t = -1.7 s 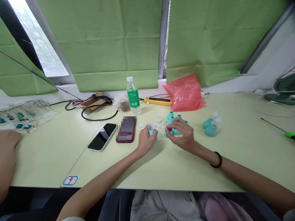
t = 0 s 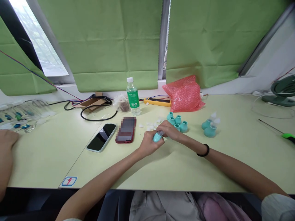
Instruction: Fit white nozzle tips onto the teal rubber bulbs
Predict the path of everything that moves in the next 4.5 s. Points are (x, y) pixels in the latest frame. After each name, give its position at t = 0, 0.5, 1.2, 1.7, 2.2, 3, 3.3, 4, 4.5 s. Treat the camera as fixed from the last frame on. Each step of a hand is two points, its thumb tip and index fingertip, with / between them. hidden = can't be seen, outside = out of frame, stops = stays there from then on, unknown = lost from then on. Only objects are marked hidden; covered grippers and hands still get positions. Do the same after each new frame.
teal rubber bulb: (157, 138) (150, 132) (151, 130) (169, 118) (190, 121) stops
teal rubber bulb: (206, 125) (206, 125) (206, 125) (206, 125) hidden hidden (221, 129) (180, 145) (168, 148)
translucent white nozzle tip: (161, 133) (163, 119) hidden hidden hidden hidden hidden hidden hidden
translucent white nozzle tip: (213, 117) (213, 117) (213, 117) (213, 117) hidden hidden (223, 119) (175, 140) (163, 141)
left hand: (161, 140)/(161, 141) (155, 132)/(155, 132) (157, 131)/(151, 125) (164, 136)/(155, 126) (162, 144)/(163, 142) (165, 146)/(164, 144) (165, 144)/(165, 143) (168, 145)/(166, 144) (161, 132)/(158, 142)
right hand: (157, 130)/(164, 133) (158, 120)/(167, 124) (155, 126)/(153, 123) (171, 118)/(172, 116) (188, 119)/(190, 119) (205, 124)/(204, 113) (210, 116)/(216, 109) (174, 143)/(171, 140) (162, 149)/(162, 139)

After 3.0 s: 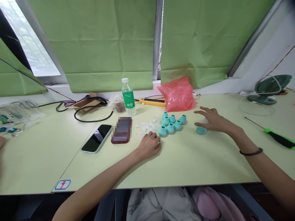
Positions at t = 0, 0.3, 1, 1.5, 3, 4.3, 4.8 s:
teal rubber bulb: hidden (211, 127) (174, 143) (163, 147) (164, 146) (164, 144) (167, 145)
translucent white nozzle tip: hidden (213, 117) (170, 139) (158, 140) (160, 135) (162, 133) (159, 132)
left hand: (160, 145)/(160, 143) (160, 143)/(160, 142) (163, 143)/(161, 142) (156, 131)/(154, 141) (160, 137)/(158, 138) (160, 135)/(161, 136) (156, 135)/(156, 137)
right hand: (197, 123)/(196, 112) (202, 115)/(207, 108) (169, 142)/(165, 139) (157, 147)/(157, 138) (162, 136)/(161, 140) (163, 137)/(161, 137) (164, 134)/(161, 139)

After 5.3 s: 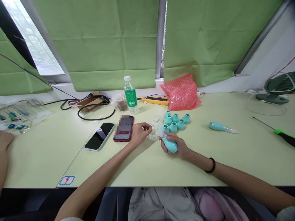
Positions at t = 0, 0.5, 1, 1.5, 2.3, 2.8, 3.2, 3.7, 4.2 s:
teal rubber bulb: (171, 145) (165, 147) (164, 146) (163, 143) (199, 123) (197, 117) stops
teal rubber bulb: (215, 126) (215, 126) (215, 126) (215, 126) (215, 126) (215, 126) (214, 125) (209, 122) (177, 136)
translucent white nozzle tip: (161, 133) (155, 140) (155, 144) (150, 128) hidden hidden hidden hidden hidden
translucent white nozzle tip: (231, 131) (231, 131) (231, 131) (231, 131) (231, 131) (231, 131) (209, 130) (188, 130) (161, 134)
left hand: (152, 128)/(152, 129) (160, 134)/(156, 140) (162, 133)/(152, 143) (155, 127)/(152, 127) (158, 136)/(154, 136) (157, 136)/(157, 136) (158, 134)/(157, 134) (162, 134)/(162, 131) (164, 137)/(167, 131)
right hand: (166, 137)/(161, 140) (157, 148)/(160, 150) (157, 153)/(160, 155) (159, 144)/(158, 142) (190, 121)/(192, 120) (195, 113)/(196, 111) unknown

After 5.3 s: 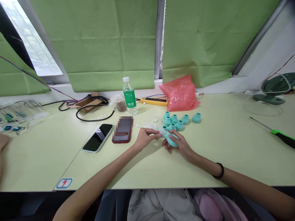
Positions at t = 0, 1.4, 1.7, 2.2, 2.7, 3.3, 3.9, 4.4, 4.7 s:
teal rubber bulb: (173, 141) (170, 141) (172, 141) (176, 141) (168, 147) (172, 155) (197, 124) stops
translucent white nozzle tip: (163, 132) (163, 131) (162, 131) (165, 133) (158, 142) (155, 143) (159, 138) stops
left hand: (162, 135)/(162, 134) (161, 133)/(162, 134) (159, 134)/(159, 136) (151, 131)/(152, 132) (161, 134)/(158, 143) (161, 134)/(152, 147) (157, 139)/(159, 135) (153, 135)/(158, 129) (157, 138)/(158, 128)
right hand: (170, 135)/(168, 136) (168, 137)/(167, 138) (169, 134)/(166, 142) (173, 133)/(170, 141) (164, 143)/(162, 149) (167, 156)/(167, 157) (199, 126)/(195, 123) (196, 124)/(196, 118) (172, 134)/(168, 125)

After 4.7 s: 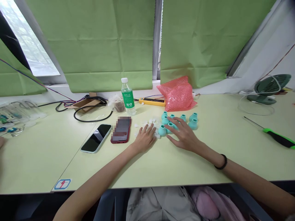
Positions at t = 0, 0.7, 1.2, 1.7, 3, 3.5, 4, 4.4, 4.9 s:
teal rubber bulb: (162, 130) (162, 129) (165, 121) stops
teal rubber bulb: (165, 121) hidden hidden (165, 115) (167, 116) (167, 116) (167, 116) (167, 116) (165, 115)
teal rubber bulb: (172, 117) (171, 117) (175, 115) (180, 112) stops
teal rubber bulb: (165, 115) (165, 115) (165, 112) (164, 111) (166, 111) (166, 111) (164, 111) (161, 110) (161, 110)
left hand: (155, 137)/(157, 128) (158, 141)/(159, 130) (156, 137)/(157, 128) (159, 141)/(161, 130) (157, 137)/(156, 135) (157, 138)/(156, 135) (157, 138)/(156, 136) (157, 139)/(156, 136) (147, 129)/(150, 127)
right hand: (170, 134)/(166, 124) (162, 132)/(161, 126) (163, 125)/(167, 122) (164, 121)/(168, 119) (182, 112)/(179, 107) (175, 110)/(172, 107) unknown

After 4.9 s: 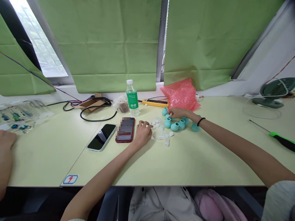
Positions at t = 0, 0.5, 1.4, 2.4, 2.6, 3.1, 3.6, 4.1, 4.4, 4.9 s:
translucent white nozzle tip: (167, 142) (167, 142) (160, 139) (161, 134) (162, 135) (162, 134) (163, 135) (164, 135) (162, 135) (160, 132)
left hand: (150, 130)/(153, 127) (151, 130)/(152, 132) (152, 131)/(151, 133) (160, 131)/(160, 132) (160, 131)/(160, 132) (161, 131)/(162, 132) (162, 133)/(166, 135) (163, 133)/(167, 133) (162, 132)/(165, 128) (158, 128)/(161, 125)
right hand: (169, 118)/(169, 116) (169, 114)/(168, 109) (161, 137)/(157, 134) (163, 134)/(161, 130) (164, 133)/(162, 131) (164, 133)/(161, 130) (165, 134)/(161, 129) (165, 133)/(163, 128) (166, 134)/(163, 128) (174, 126)/(178, 122)

